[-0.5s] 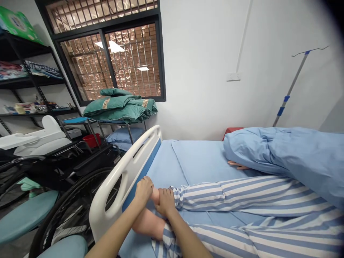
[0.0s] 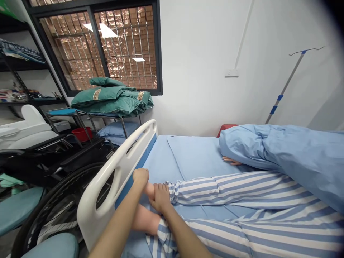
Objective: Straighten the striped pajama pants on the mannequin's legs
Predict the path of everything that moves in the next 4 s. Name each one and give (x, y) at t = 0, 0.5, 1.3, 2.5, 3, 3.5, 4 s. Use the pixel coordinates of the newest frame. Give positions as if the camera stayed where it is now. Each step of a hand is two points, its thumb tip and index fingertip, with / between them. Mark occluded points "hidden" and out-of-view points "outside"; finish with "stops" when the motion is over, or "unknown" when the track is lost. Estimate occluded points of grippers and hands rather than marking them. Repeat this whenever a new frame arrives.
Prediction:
mannequin's right foot: (149, 189) (147, 192) (147, 192) (149, 195) (149, 193) (148, 193) (153, 196)
mannequin's left foot: (144, 219) (144, 219) (144, 219) (144, 219) (144, 219) (141, 230) (140, 226)
left hand: (144, 175)/(145, 176) (143, 179)/(141, 180) (141, 176)/(140, 177) (145, 182)/(144, 183) (145, 176)/(144, 175) (132, 211)/(131, 203) (140, 208)/(136, 211)
right hand: (151, 200)/(154, 190) (152, 201)/(154, 190) (152, 204)/(154, 190) (152, 204)/(154, 191) (152, 202)/(154, 189) (151, 211)/(154, 192) (147, 233)/(146, 220)

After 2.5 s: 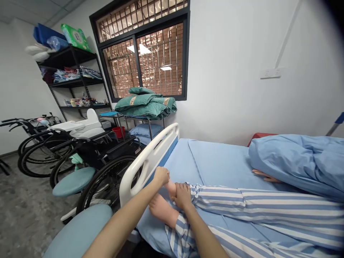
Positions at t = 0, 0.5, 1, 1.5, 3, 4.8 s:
mannequin's right foot: (171, 188) (171, 186) (170, 185) (175, 189) (175, 189) (167, 182)
left hand: (168, 176)/(167, 177) (168, 171)/(167, 170) (158, 195)/(157, 189) (163, 195)/(160, 197) (158, 193)/(157, 192) (164, 177)/(161, 186)
right hand: (173, 197)/(175, 186) (173, 195)/(175, 185) (172, 202)/(175, 186) (168, 218)/(167, 208) (167, 232)/(172, 211) (169, 195)/(170, 183)

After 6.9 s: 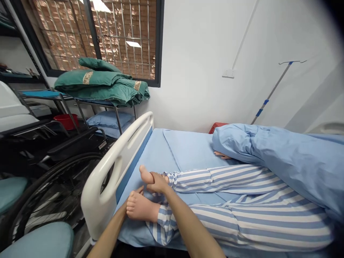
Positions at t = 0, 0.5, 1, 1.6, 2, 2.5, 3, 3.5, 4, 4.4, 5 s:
blue and white striped pajama pants: (242, 202) (242, 202) (242, 202) (242, 202) (240, 202) (237, 200) stops
left hand: (138, 198)/(138, 198) (130, 194)/(133, 200) unknown
right hand: (147, 188)/(150, 178) (155, 197)/(154, 202) (155, 197)/(155, 201) (147, 190)/(142, 193) (177, 167)/(173, 169) (178, 160)/(176, 164) (174, 165)/(173, 172) (176, 164)/(173, 171) (176, 165)/(175, 170) (181, 162)/(178, 168) (182, 162)/(179, 168)

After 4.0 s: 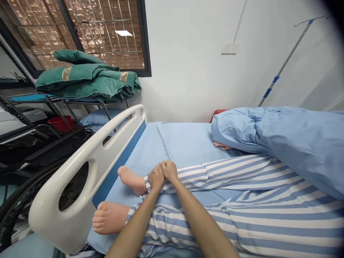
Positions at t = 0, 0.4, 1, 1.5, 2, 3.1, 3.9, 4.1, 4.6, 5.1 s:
left hand: (159, 166)/(161, 169) (165, 162)/(166, 167) (165, 160)/(169, 166) (169, 161)/(171, 166) (171, 156)/(174, 164) (179, 156)/(181, 163) (177, 158)/(180, 163) (176, 159)/(178, 161) (181, 157)/(183, 163) (179, 157)/(182, 164)
right hand: (163, 164)/(162, 170) (168, 161)/(165, 167) (169, 160)/(167, 167) (171, 156)/(170, 164) (176, 158)/(172, 166) (182, 155)/(178, 162) (181, 156)/(178, 164) (179, 157)/(176, 164) (184, 155)/(179, 163) (183, 156)/(179, 164)

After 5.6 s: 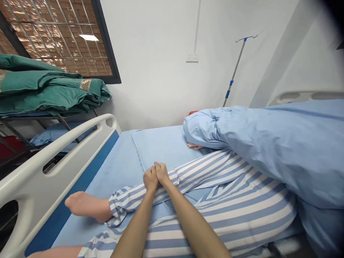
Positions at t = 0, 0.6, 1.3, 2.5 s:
left hand: (153, 168)/(157, 176) (154, 164)/(157, 172) (159, 166)/(160, 175) (166, 160)/(169, 168)
right hand: (156, 163)/(154, 172) (159, 165)/(156, 173) (165, 157)/(163, 167) (170, 161)/(169, 168)

